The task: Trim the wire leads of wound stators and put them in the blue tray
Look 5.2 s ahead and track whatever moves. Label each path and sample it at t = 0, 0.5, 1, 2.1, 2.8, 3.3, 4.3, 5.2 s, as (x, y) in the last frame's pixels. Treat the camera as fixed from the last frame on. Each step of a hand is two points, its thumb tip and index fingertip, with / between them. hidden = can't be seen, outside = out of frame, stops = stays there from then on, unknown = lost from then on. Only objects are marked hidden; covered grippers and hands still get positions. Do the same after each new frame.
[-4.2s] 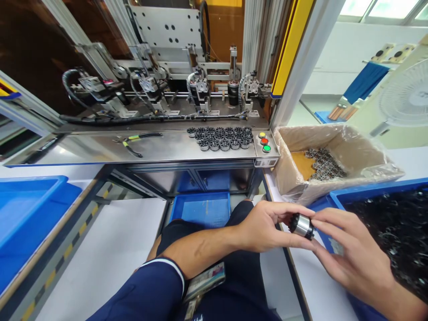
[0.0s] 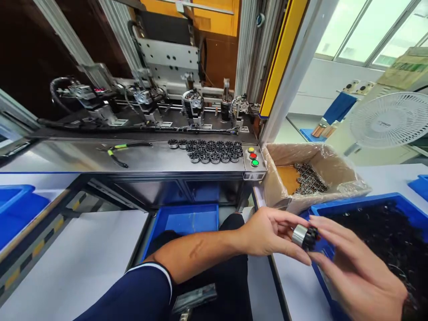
silver stator core: (300, 235) (296, 244) (291, 241) (285, 233) (297, 239) (294, 241) stops
black plastic end cap: (310, 238) (304, 248) (298, 245) (278, 231) (289, 236) (287, 237) (295, 249) (293, 247)
black plastic end cap: hidden hidden hidden hidden (304, 243) (302, 244) (291, 235) (290, 232)
left hand: (308, 282)/(312, 229) (313, 294)/(310, 236) (301, 286)/(304, 237) (297, 257)/(300, 228) (312, 276)/(308, 230) (308, 282)/(306, 233) (302, 263)/(309, 229) (300, 259)/(309, 233)
right hand: (316, 247)/(316, 234) (309, 252)/(305, 244) (307, 253)/(299, 244) (326, 220)/(334, 235) (309, 247)/(304, 233) (305, 248)/(301, 234) (299, 242)/(300, 216) (291, 245)/(289, 225)

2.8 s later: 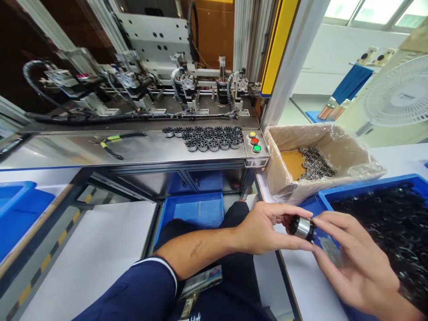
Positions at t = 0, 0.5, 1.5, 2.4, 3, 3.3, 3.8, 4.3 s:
silver stator core: (302, 227) (300, 230) (299, 230) (297, 228) (290, 220) (293, 224) (299, 224) (297, 226)
black plastic end cap: (294, 225) (292, 226) (301, 238) (298, 235) (292, 225) (297, 228) (306, 232) (302, 232)
black plastic end cap: (311, 232) (308, 233) (296, 223) (295, 221) (294, 220) (294, 220) (293, 220) hidden
left hand: (319, 267)/(314, 218) (316, 275)/(313, 221) (309, 253)/(317, 217) (307, 249)/(316, 221) (308, 239)/(309, 212) (308, 244)/(304, 213) (302, 238)/(308, 213) (304, 241)/(305, 213)
right hand: (316, 236)/(311, 222) (311, 236)/(307, 223) (305, 231)/(306, 204) (296, 233)/(293, 213) (304, 233)/(298, 221) (303, 233)/(302, 218) (306, 234)/(306, 217) (301, 235)/(301, 223)

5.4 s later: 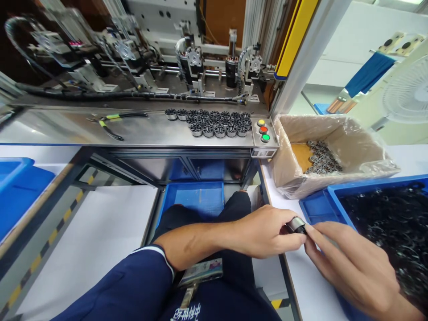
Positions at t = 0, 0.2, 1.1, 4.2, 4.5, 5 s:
silver stator core: (296, 225) (299, 228) (295, 224) hidden hidden (159, 112)
silver stator core: hidden hidden hidden hidden (344, 157) (327, 217)
left hand: (308, 244)/(299, 242) (315, 251)/(311, 232) (304, 238)/(306, 226) (331, 178)/(322, 174) (346, 170)/(340, 156) (343, 267)/(335, 207)

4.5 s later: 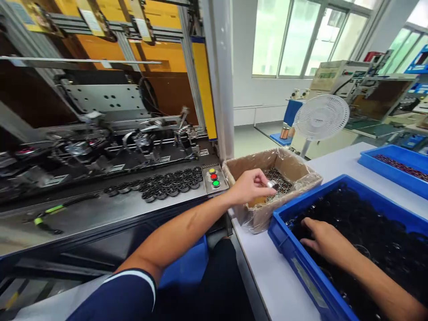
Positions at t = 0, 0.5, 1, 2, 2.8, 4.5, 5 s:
silver stator core: (271, 185) (240, 256) (241, 263) (237, 257) (232, 253) (121, 201) (124, 199)
black plastic end cap: hidden (251, 259) (253, 265) (234, 256) (231, 252) hidden hidden
left hand: (276, 195)/(269, 185) (247, 306)/(256, 239) (242, 316)/(256, 248) (255, 286)/(255, 239) (244, 286)/(252, 235) (139, 193)/(144, 179) unknown
right hand: (306, 238)/(302, 229) (255, 257)/(248, 250) (261, 266)/(250, 261) (297, 226)/(303, 229) (269, 247)/(274, 247) unknown

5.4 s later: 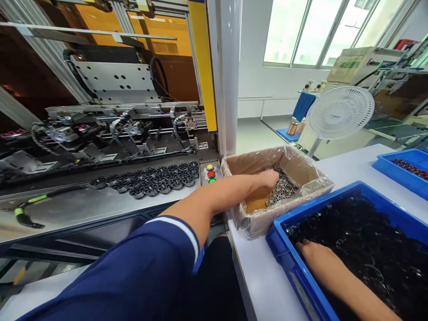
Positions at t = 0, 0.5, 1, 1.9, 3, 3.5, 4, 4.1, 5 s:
silver stator core: hidden (242, 250) (233, 298) (234, 297) (232, 265) (221, 272) (227, 280) (232, 296) (224, 298)
black plastic end cap: hidden (290, 239) (242, 302) (244, 302) (231, 272) (214, 272) (220, 278) (225, 292) (218, 293)
black plastic end cap: hidden hidden hidden hidden hidden hidden (270, 276) (241, 302) (229, 306)
left hand: (289, 179)/(287, 175) (244, 307)/(256, 238) outside/(251, 275) outside/(252, 277) (229, 276)/(249, 252) (228, 305)/(236, 260) outside/(251, 257) outside/(257, 266) outside/(251, 276)
right hand: (307, 246)/(296, 252) (289, 252)/(289, 244) (251, 298)/(241, 293) (249, 304)/(237, 289) (294, 240)/(289, 247) (291, 246)/(292, 253) (278, 271)/(272, 259) (250, 299)/(239, 302) (248, 310)/(218, 301)

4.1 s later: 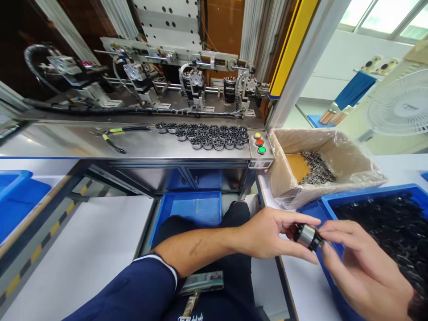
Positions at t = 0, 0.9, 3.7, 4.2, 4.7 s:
left hand: (324, 277)/(325, 222) (317, 281)/(319, 227) outside outside unknown
right hand: (324, 241)/(319, 240) (318, 248)/(311, 233) outside unknown

